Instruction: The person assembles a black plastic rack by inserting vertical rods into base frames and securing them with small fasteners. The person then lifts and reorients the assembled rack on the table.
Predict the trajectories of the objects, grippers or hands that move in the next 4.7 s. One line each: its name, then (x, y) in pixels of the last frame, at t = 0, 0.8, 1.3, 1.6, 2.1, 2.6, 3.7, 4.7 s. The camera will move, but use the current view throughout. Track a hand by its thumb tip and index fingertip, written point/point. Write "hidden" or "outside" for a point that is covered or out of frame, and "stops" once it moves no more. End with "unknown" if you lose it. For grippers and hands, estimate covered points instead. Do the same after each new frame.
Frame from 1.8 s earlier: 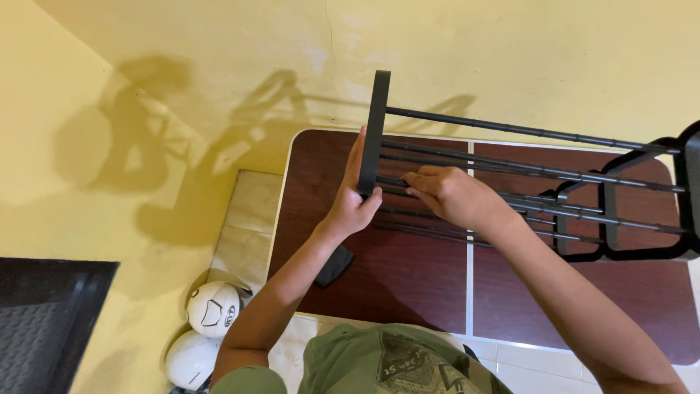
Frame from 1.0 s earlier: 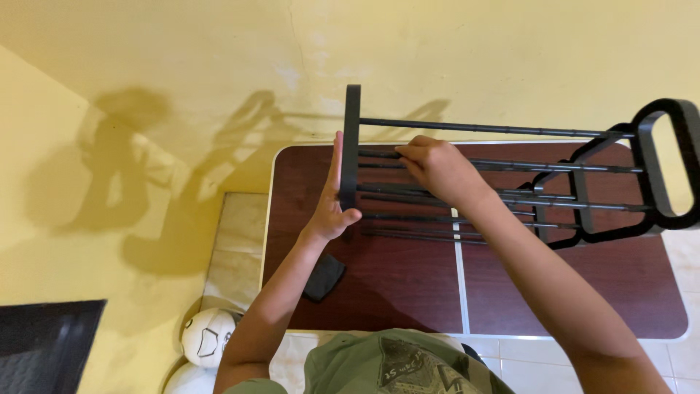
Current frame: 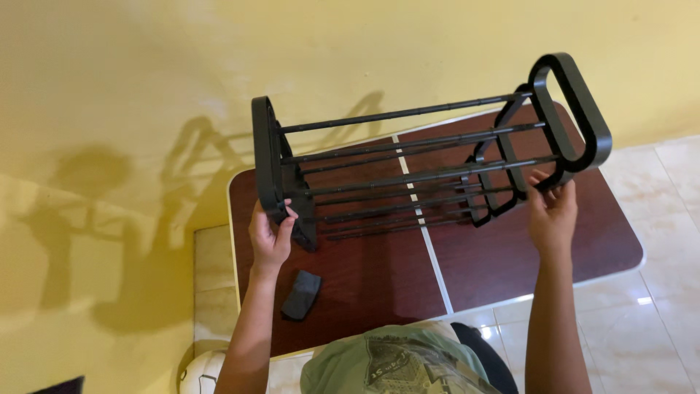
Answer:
black plastic shoe rack: (407, 173) (402, 166) (402, 162) stops
right hand: (529, 188)/(547, 171) (529, 200)/(541, 191) (315, 220)/(304, 203) (312, 212)/(305, 204) (312, 210)/(302, 202) (307, 209)/(301, 197) (320, 179)/(313, 177) (322, 217)/(313, 206)

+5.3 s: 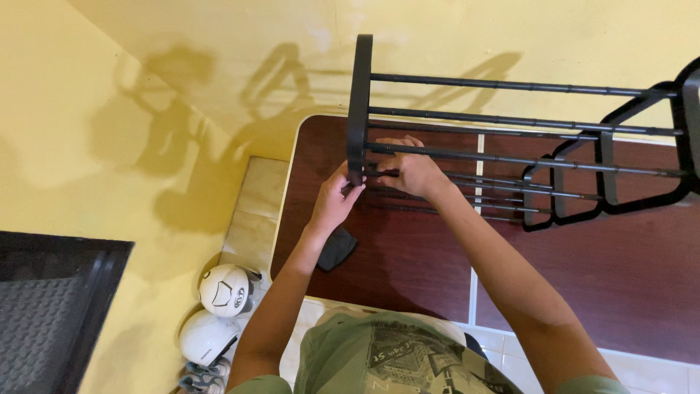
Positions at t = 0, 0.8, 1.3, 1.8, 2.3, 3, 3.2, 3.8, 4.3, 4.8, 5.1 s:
left hand: (363, 185)/(359, 161) (371, 180)/(361, 151) (371, 179)/(361, 150) (374, 183)/(363, 150) (352, 135)/(355, 114) (356, 135)/(360, 117) (357, 133)/(360, 115) (358, 134)/(361, 116) (360, 133)/(363, 114) (360, 141)/(363, 122) (359, 146)/(362, 137)
right hand: (381, 183)/(380, 172) (388, 128)/(381, 120) (388, 129)/(382, 123) (389, 127)/(382, 121) (384, 128)/(384, 119) (385, 126)/(383, 117) (381, 127)/(380, 116) (373, 155)/(374, 147) (388, 127)/(387, 120) (404, 145)/(407, 118) (604, 272)/(590, 283)

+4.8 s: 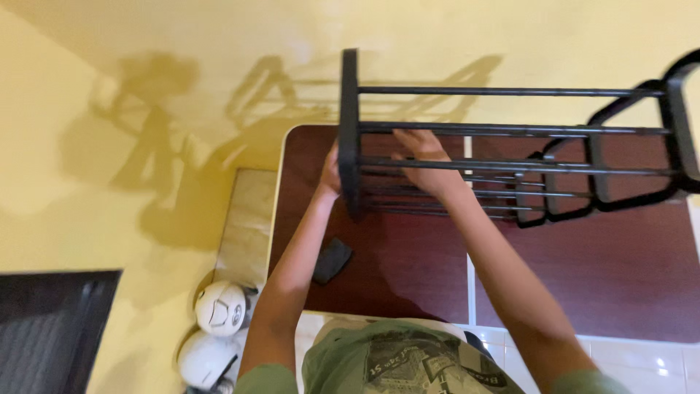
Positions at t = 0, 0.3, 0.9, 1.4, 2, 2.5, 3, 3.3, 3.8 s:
black plastic shoe rack: (487, 155) (483, 161) (494, 167) (493, 166) (484, 158) (480, 160) (464, 155) stops
left hand: (351, 153)/(352, 133) (350, 157)/(352, 148) (360, 158)/(360, 137) (356, 158)/(356, 140) (337, 174)/(345, 154) (332, 175)/(347, 165) (344, 203)/(340, 181) stops
right hand: (396, 157)/(398, 129) (601, 271)/(588, 282) (627, 179)/(612, 164) (624, 183)/(610, 171) (664, 218)/(626, 189) (613, 224)/(627, 216) (382, 199)/(379, 175) (374, 191)/(373, 181) (375, 192)/(373, 182)

